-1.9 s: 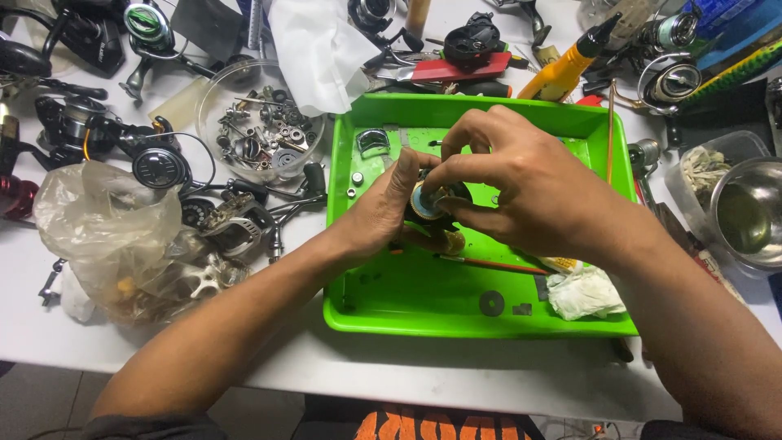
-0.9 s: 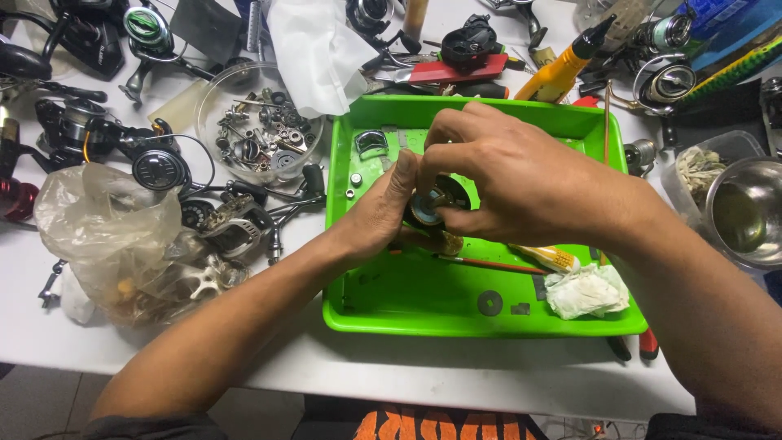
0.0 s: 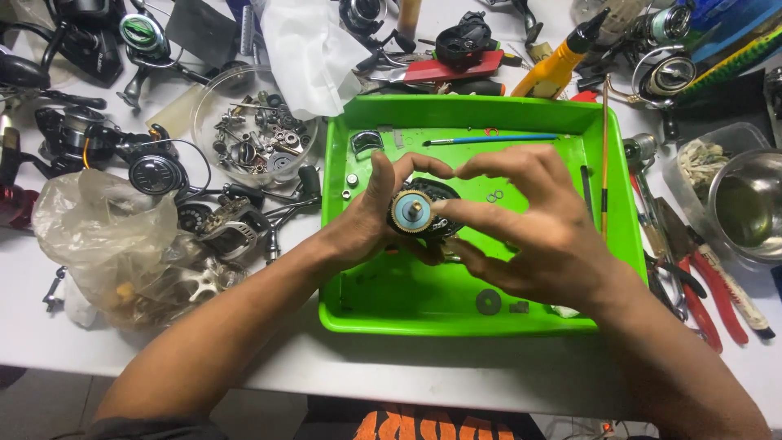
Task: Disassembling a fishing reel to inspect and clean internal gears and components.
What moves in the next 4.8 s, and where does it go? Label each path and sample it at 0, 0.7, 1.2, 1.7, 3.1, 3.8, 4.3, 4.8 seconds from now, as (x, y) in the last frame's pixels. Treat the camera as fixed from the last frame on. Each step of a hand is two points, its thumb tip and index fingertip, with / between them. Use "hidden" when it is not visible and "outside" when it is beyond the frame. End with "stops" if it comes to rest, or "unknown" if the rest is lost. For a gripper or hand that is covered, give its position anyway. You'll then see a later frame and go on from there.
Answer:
black fishing reel body: (428, 213) (430, 222) (433, 228) (434, 228) (419, 198) (418, 198) (421, 199) (420, 212)
brass main gear with blue face: (412, 210) (414, 227) (418, 232) (419, 232) (403, 194) (402, 193) (406, 198) (410, 205)
flat silver drag washer: (487, 302) (487, 302) (487, 302) (487, 302) (487, 302) (493, 305) (482, 307) (440, 216)
left hand: (374, 160)/(449, 178) (381, 179)/(452, 184) (396, 193)/(454, 192) (398, 192)/(453, 192) (364, 136)/(435, 170) (363, 137)/(433, 170) (371, 139)/(435, 171) (376, 147)/(434, 172)
right hand: (447, 240)/(442, 206) (453, 250)/(453, 222) (440, 252)/(435, 236) (441, 256)/(439, 237) (504, 249)/(505, 239) (496, 305)/(496, 293) (499, 331)/(509, 336) (456, 238)/(460, 233)

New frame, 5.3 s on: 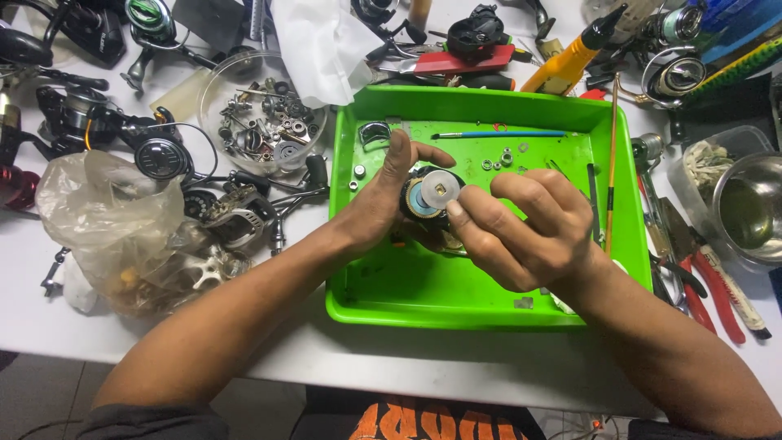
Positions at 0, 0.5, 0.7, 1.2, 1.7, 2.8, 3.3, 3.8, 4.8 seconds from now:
black fishing reel body: (428, 202) (430, 202) (429, 200) (438, 199) (440, 219) (481, 197) (484, 203) (481, 204) (435, 150)
brass main gear with blue face: (422, 199) (423, 197) (423, 196) (425, 196) (426, 207) (470, 179) (485, 191) (494, 187) (475, 261)
flat silver drag washer: (440, 189) (432, 191) (425, 194) (426, 195) (428, 206) (473, 178) (487, 191) (498, 186) (475, 260)
left hand: (394, 134)/(447, 169) (394, 133)/(446, 169) (393, 134)/(446, 165) (394, 137)/(449, 165) (388, 135)/(462, 172) (436, 171)/(481, 156) (446, 193)/(477, 156) (449, 193)/(480, 157) (392, 140)/(441, 104)
right hand: (465, 222)/(455, 210) (454, 212)/(452, 208) (446, 211)/(450, 205) (435, 206)/(438, 179) (438, 255)/(445, 174) (479, 221)/(484, 154) (484, 219)/(487, 165) (492, 213)/(499, 162) (479, 285)/(478, 238)

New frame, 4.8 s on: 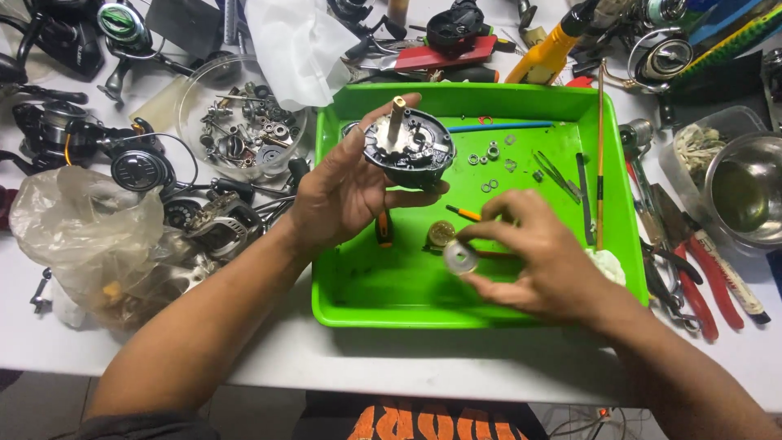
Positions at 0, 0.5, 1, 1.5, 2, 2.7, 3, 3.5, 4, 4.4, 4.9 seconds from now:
black fishing reel body: (409, 148) (409, 148) (408, 148) (376, 124) (373, 108) (388, 122) (396, 106) (389, 119) (427, 126) (450, 144) (471, 149)
brass main gear with blue face: (459, 258) (411, 270) (403, 276) (462, 164) (436, 177) (427, 202) stops
flat silver drag washer: (459, 257) (411, 270) (403, 276) (462, 164) (436, 176) (427, 202) stops
left hand: (361, 140)/(415, 100) (359, 137)/(413, 98) (357, 133)/(412, 99) (316, 109)/(384, 76) (316, 93)/(375, 58) (334, 107)/(387, 68) (337, 88)/(405, 59) (341, 100)/(398, 80) (384, 108)/(437, 103) (403, 134)/(443, 122) (412, 148)/(458, 123)
right hand: (466, 282)/(463, 234) (421, 291)/(409, 259) (407, 290)/(398, 269) (464, 186)/(465, 148) (446, 197)/(438, 164) (481, 147)/(481, 123) (574, 108)/(566, 131) (562, 126)/(572, 124) (470, 188)/(486, 92) (443, 183)/(456, 101) (469, 184)/(474, 106)

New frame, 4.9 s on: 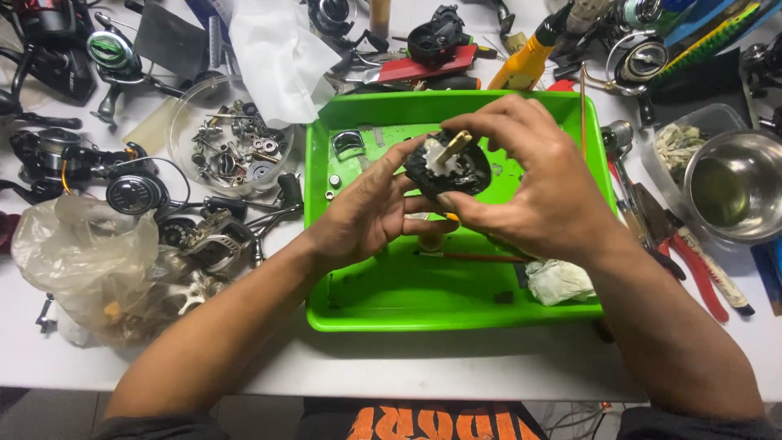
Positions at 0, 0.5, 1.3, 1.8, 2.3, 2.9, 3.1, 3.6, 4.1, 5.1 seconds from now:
black fishing reel body: (448, 167) (379, 155) (363, 146) (368, 149) (367, 148) (368, 150) (369, 151) stops
red-handled paintbrush: (484, 258) (484, 258) (570, 181) (614, 262) (614, 282) (545, 236) (552, 247) (613, 249) (561, 197) (573, 190)
crumpled white tissue: (561, 281) (561, 281) (561, 281) (574, 280) (587, 276) (556, 284) (559, 267) (560, 280) (534, 286) (534, 286)
yellow-handled screwdriver: (453, 218) (453, 218) (453, 218) (453, 218) (453, 218) (497, 237) (498, 242) (479, 254) stops
left hand: (390, 171)/(437, 140) (321, 133)/(396, 118) (311, 124)/(379, 110) (318, 127)/(387, 111) (318, 129)/(382, 110) (317, 128)/(380, 109) (318, 129)/(381, 111) stops
right hand: (448, 201)/(448, 127) (461, 222)/(466, 212) (569, 200)/(552, 192) (598, 289)/(602, 268) (598, 292)/(596, 285) (528, 266)/(537, 240) (525, 277)/(541, 255) (572, 256)/(583, 233) (538, 212)/(538, 193) (518, 211)/(489, 198)

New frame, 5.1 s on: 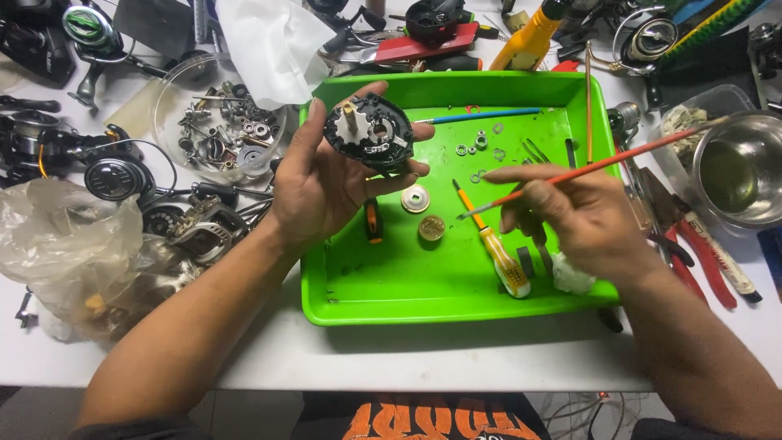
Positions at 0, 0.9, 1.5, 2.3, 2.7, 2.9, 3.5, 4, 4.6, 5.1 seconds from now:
black fishing reel body: (369, 133) (369, 134) (370, 134) (380, 142) (423, 188) stops
red-handled paintbrush: (584, 170) (515, 220) (517, 218) (615, 176) (614, 169) (608, 169) (605, 212) (602, 223) (618, 175) (613, 186)
left hand: (317, 105)/(384, 87) (316, 104)/(383, 89) (317, 104)/(383, 87) (331, 112)/(393, 95) (378, 142)/(447, 142) (380, 144)/(450, 145) (378, 143)/(445, 144) (377, 143)/(444, 140) (385, 151)/(448, 146) (383, 151)/(449, 145)
right hand: (526, 192)/(494, 179) (459, 233)/(454, 226) (459, 230)/(454, 226) (531, 182)/(520, 186) (547, 167)/(531, 172) (547, 164)/(530, 173) (534, 197)/(517, 196) (530, 204)/(515, 199) (562, 168)/(539, 169) (544, 182)/(527, 180)

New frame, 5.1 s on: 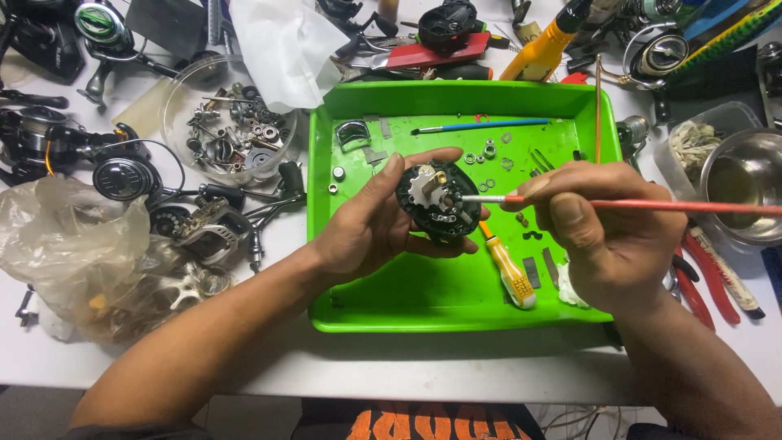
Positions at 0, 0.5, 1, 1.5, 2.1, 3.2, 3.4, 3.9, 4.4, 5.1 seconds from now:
black fishing reel body: (439, 200) (439, 183) (439, 183) (426, 176) (417, 174) (426, 173) (425, 163) (374, 132) (368, 130) (358, 133)
red-handled paintbrush: (629, 204) (573, 279) (565, 287) (602, 176) (570, 229) (588, 217) (571, 210) (552, 200) (517, 235) (459, 210)
yellow-handled screwdriver: (497, 248) (497, 248) (497, 248) (497, 248) (497, 248) (497, 248) (497, 248) (497, 248) (492, 247) (535, 224)
small black plastic yoke: (532, 235) (532, 235) (532, 235) (532, 235) (531, 235) (525, 222) (510, 216) (514, 216) hidden hidden
left hand: (397, 160)/(461, 155) (399, 162)/(444, 144) (399, 162)/(443, 145) (381, 148)/(432, 132) (380, 148)/(424, 150) (377, 148)/(415, 148) (380, 141)/(412, 139) (311, 110)/(378, 94) (307, 109)/(371, 93) (293, 113)/(360, 95)
right hand: (560, 197)/(541, 194) (514, 232)/(511, 219) (501, 232)/(496, 215) (560, 169)/(552, 151) (538, 250)/(545, 226) (535, 222)/(532, 210) (511, 218)/(505, 205) (519, 224)/(524, 201) (480, 272)/(503, 240) (434, 254)/(448, 219)

